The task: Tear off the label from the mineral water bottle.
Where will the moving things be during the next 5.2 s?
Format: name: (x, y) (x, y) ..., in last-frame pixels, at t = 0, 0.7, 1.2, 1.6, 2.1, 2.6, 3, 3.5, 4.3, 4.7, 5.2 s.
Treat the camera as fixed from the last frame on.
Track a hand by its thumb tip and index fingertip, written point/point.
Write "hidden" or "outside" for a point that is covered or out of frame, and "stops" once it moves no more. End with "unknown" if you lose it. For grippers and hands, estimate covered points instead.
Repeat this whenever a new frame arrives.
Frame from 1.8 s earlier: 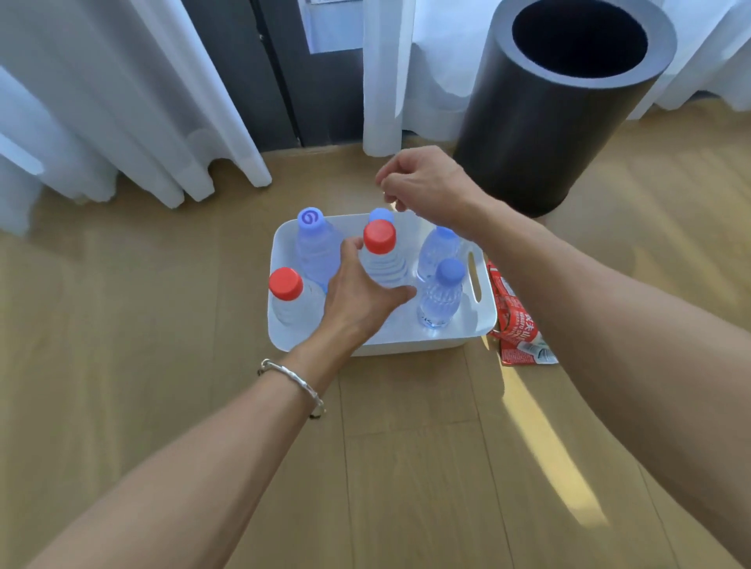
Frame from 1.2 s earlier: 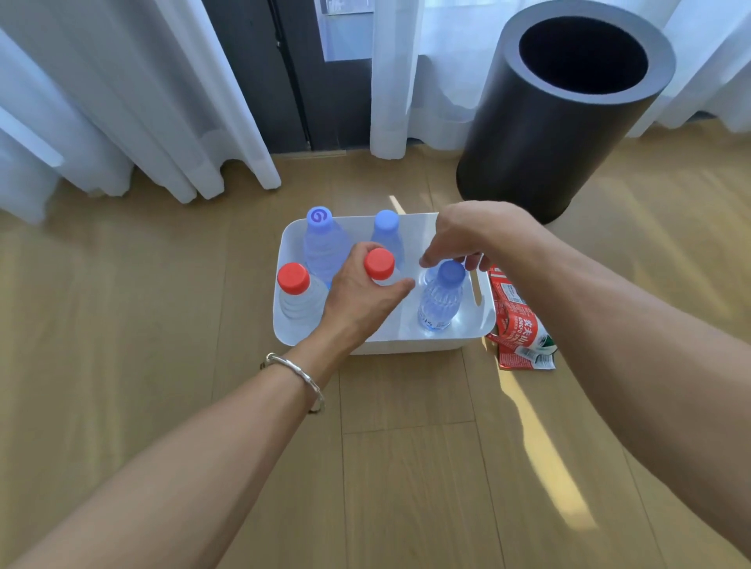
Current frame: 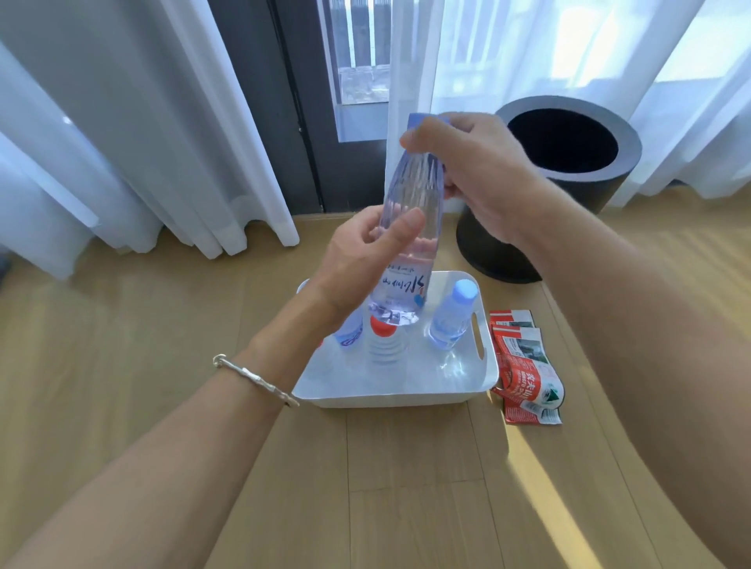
clear bottle with blue cap: (410, 225) (354, 214) (309, 214) (292, 215) (293, 217) (287, 211) (287, 211) (271, 209) (278, 207) (291, 210) (287, 223)
clear label with blue tab: (400, 283) (367, 252) (334, 252) (320, 253) (322, 254) (324, 248) (327, 247) (309, 243) (321, 234) (336, 235) (328, 226)
left hand: (418, 210)/(420, 214) (352, 175)/(350, 208) (338, 175)/(305, 198) (308, 180)/(294, 202) (305, 179)/(290, 199) (304, 176)/(283, 192) (293, 177)/(280, 189) (256, 166)/(264, 187) (259, 168)/(272, 185) (265, 172)/(281, 182) (313, 191)/(274, 200)
right hand: (400, 137)/(406, 162) (381, 182)/(338, 209) (342, 198)/(331, 218) (306, 226)/(313, 234) (330, 215)/(316, 230) (325, 232)/(336, 240) (341, 225)/(347, 239) (323, 227)/(310, 246) (328, 223)/(308, 218) (351, 221)/(330, 239) (333, 220)/(323, 234)

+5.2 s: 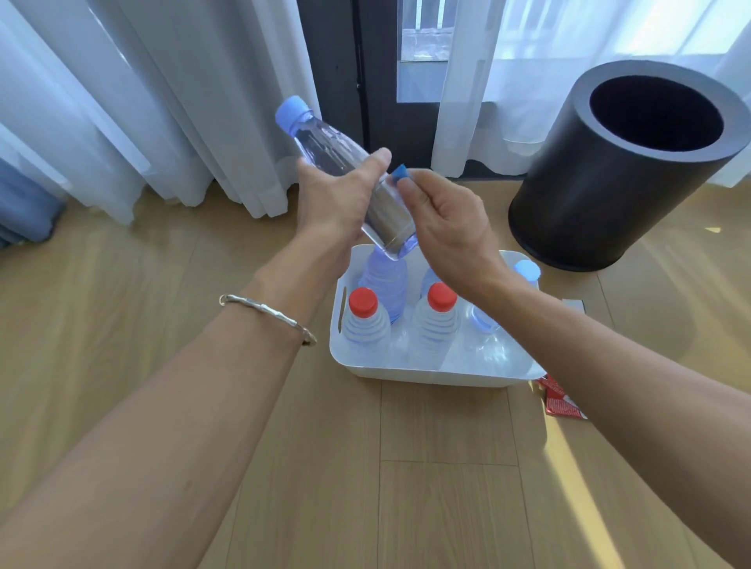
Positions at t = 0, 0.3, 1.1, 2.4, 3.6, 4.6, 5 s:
clear bottle with blue cap: (353, 181) (340, 191) (380, 178) (461, 199) (475, 202) stops
clear label with blue tab: (398, 188) (381, 200) (553, 203) (515, 255) (507, 396) (512, 361) (510, 389)
left hand: (386, 147)/(339, 155) (378, 155)/(303, 150) (392, 153)/(358, 134) (477, 172)/(428, 135) (501, 159)/(445, 123) (499, 172)/(440, 129) (500, 175)/(440, 129)
right hand: (406, 181)/(390, 196) (391, 193)/(381, 211) (571, 186)/(555, 190) (515, 234)/(506, 256) (511, 432)/(487, 378) (498, 311)/(488, 379) (491, 374)/(495, 383)

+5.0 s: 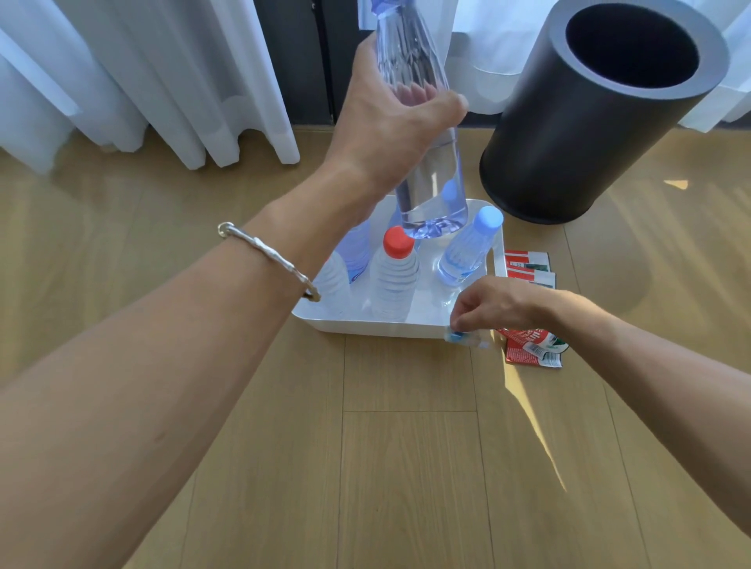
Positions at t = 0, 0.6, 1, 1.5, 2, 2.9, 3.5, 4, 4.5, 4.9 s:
clear bottle with blue cap: (419, 123) (423, 134) (480, 187) (466, 286) (469, 298) stops
clear bottle with blue cap: (468, 248) (468, 248) (468, 248) (468, 248) (470, 247) (395, 91) (296, 84) (307, 100) (299, 94) (297, 94)
clear label with blue tab: hidden hidden hidden hidden hidden (396, 139) (328, 103) (338, 121) (340, 113) (340, 110)
left hand: (456, 98)/(394, 44) (465, 136)/(414, 64) (528, 204)/(476, 108) (452, 244)/(441, 183) (447, 248)/(440, 191) (446, 108)/(400, 108) (339, 69)/(344, 114) (350, 68)/(344, 114) (337, 60)/(337, 105) (336, 52)/(330, 97)
right hand: (451, 324)/(454, 332) (437, 289)/(445, 296) (445, 160)/(453, 154) (445, 283)/(464, 271) (465, 200)/(481, 197) outside (301, 135)/(319, 133) (345, 119)/(350, 83) (341, 116)/(361, 86) (351, 120)/(352, 79)

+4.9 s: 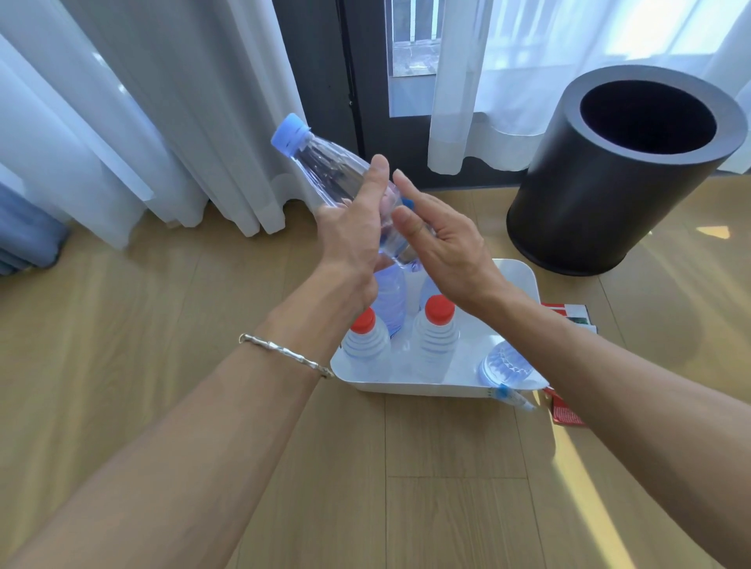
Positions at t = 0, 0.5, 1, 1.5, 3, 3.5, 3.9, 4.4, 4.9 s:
clear bottle with blue cap: (351, 194) (382, 192) (393, 217) (384, 242) (411, 252) (490, 245) (530, 244) (509, 300) (504, 322)
clear label with blue tab: (398, 219) (440, 208) (457, 228) (449, 240) (486, 266) (505, 262) stops
left hand: (382, 157)/(374, 187) (402, 161)/(393, 179) (396, 190)/(399, 189) (386, 191)/(384, 202) (460, 241)/(438, 223) (525, 235)/(491, 211) (557, 238)/(504, 201) (436, 257)/(429, 230) (399, 258)/(400, 234)
right hand: (395, 209)/(394, 173) (458, 175)/(439, 201) (465, 198)/(451, 213) (461, 209)/(448, 225) (476, 305)/(495, 251) (499, 209)/(507, 248) (473, 187)/(484, 187) (483, 281)/(507, 272) (439, 266)/(442, 238)

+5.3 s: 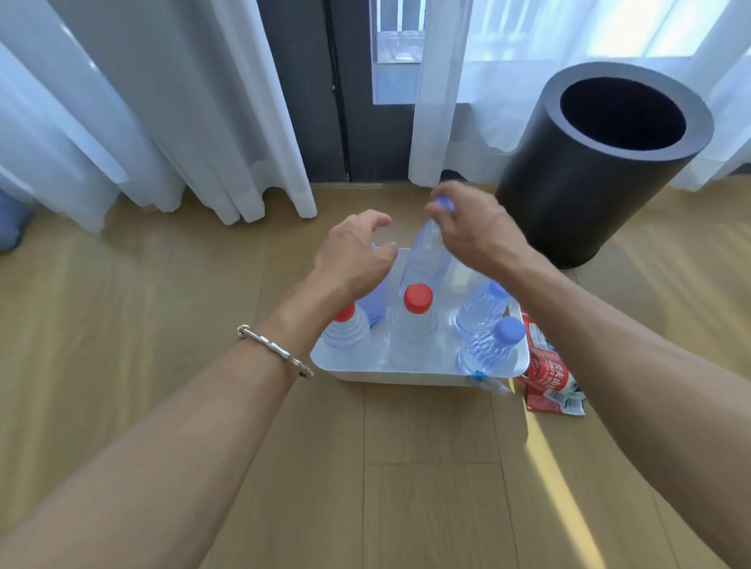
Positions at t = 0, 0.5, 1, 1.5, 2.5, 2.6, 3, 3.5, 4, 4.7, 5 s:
clear bottle with blue cap: (427, 252) (421, 165) (447, 168) (423, 173) (351, 179) (347, 186) (334, 199) (332, 197) (329, 198) (358, 203) (356, 203)
clear label with blue tab: hidden (400, 226) (435, 217) (416, 211) (372, 219) (371, 224) (375, 227) (375, 217) (375, 213) (418, 202) (413, 207)
left hand: (394, 238)/(388, 210) (446, 183)/(415, 164) (424, 171)/(451, 194) (446, 214)/(413, 183) (358, 163)/(361, 186) (357, 168)/(357, 191) (356, 167)/(360, 192) (348, 167)/(344, 191) (344, 169)/(348, 189) (335, 171)/(359, 182) (333, 173)/(361, 183)
right hand: (431, 199)/(434, 191) (451, 56)/(459, 64) (482, 109)/(423, 137) (412, 137)/(409, 154) (368, 195)/(377, 200) (371, 197)/(376, 203) (382, 192)/(374, 199) (358, 226)/(369, 202) (379, 200)/(368, 181) (438, 183)/(419, 193) (429, 193)/(410, 199)

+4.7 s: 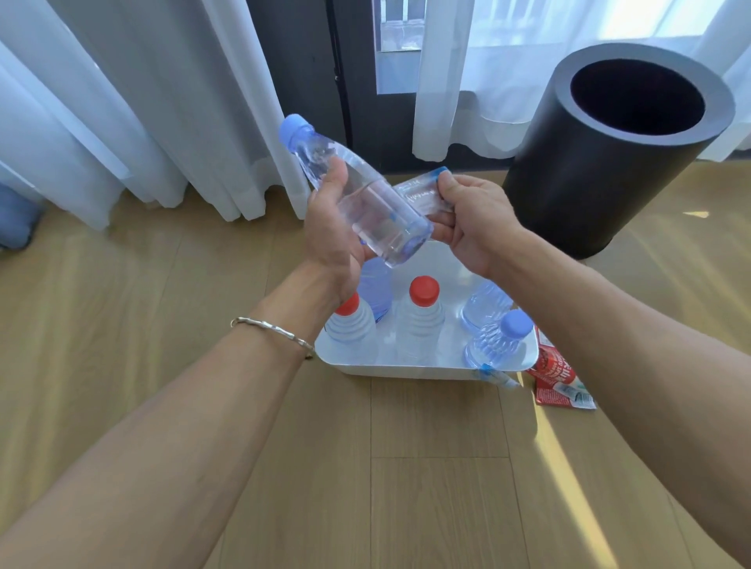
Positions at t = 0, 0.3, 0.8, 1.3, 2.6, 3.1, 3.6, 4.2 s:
clear bottle with blue cap: (360, 195) (359, 195) (359, 192) (358, 189) (431, 177) (435, 268) stops
ribbed bottle with purple cap: (373, 286) (373, 286) (373, 286) (373, 286) (373, 286) (374, 278) (373, 276) (401, 184)
clear label with blue tab: (422, 194) (418, 199) (415, 201) (442, 211) hidden hidden hidden hidden
left hand: (338, 162)/(362, 174) (335, 165)/(364, 175) (333, 161)/(366, 176) (348, 160)/(371, 171) (463, 189)/(430, 149) (370, 253)/(375, 224) (370, 232)/(369, 219) (409, 104)/(399, 78)
right hand: (444, 174)/(423, 184) (435, 184)/(415, 191) (428, 188)/(416, 195) (452, 193)/(454, 216) (409, 120)/(431, 103) (428, 260)/(440, 244) (408, 228)/(409, 209) (372, 198)/(400, 152)

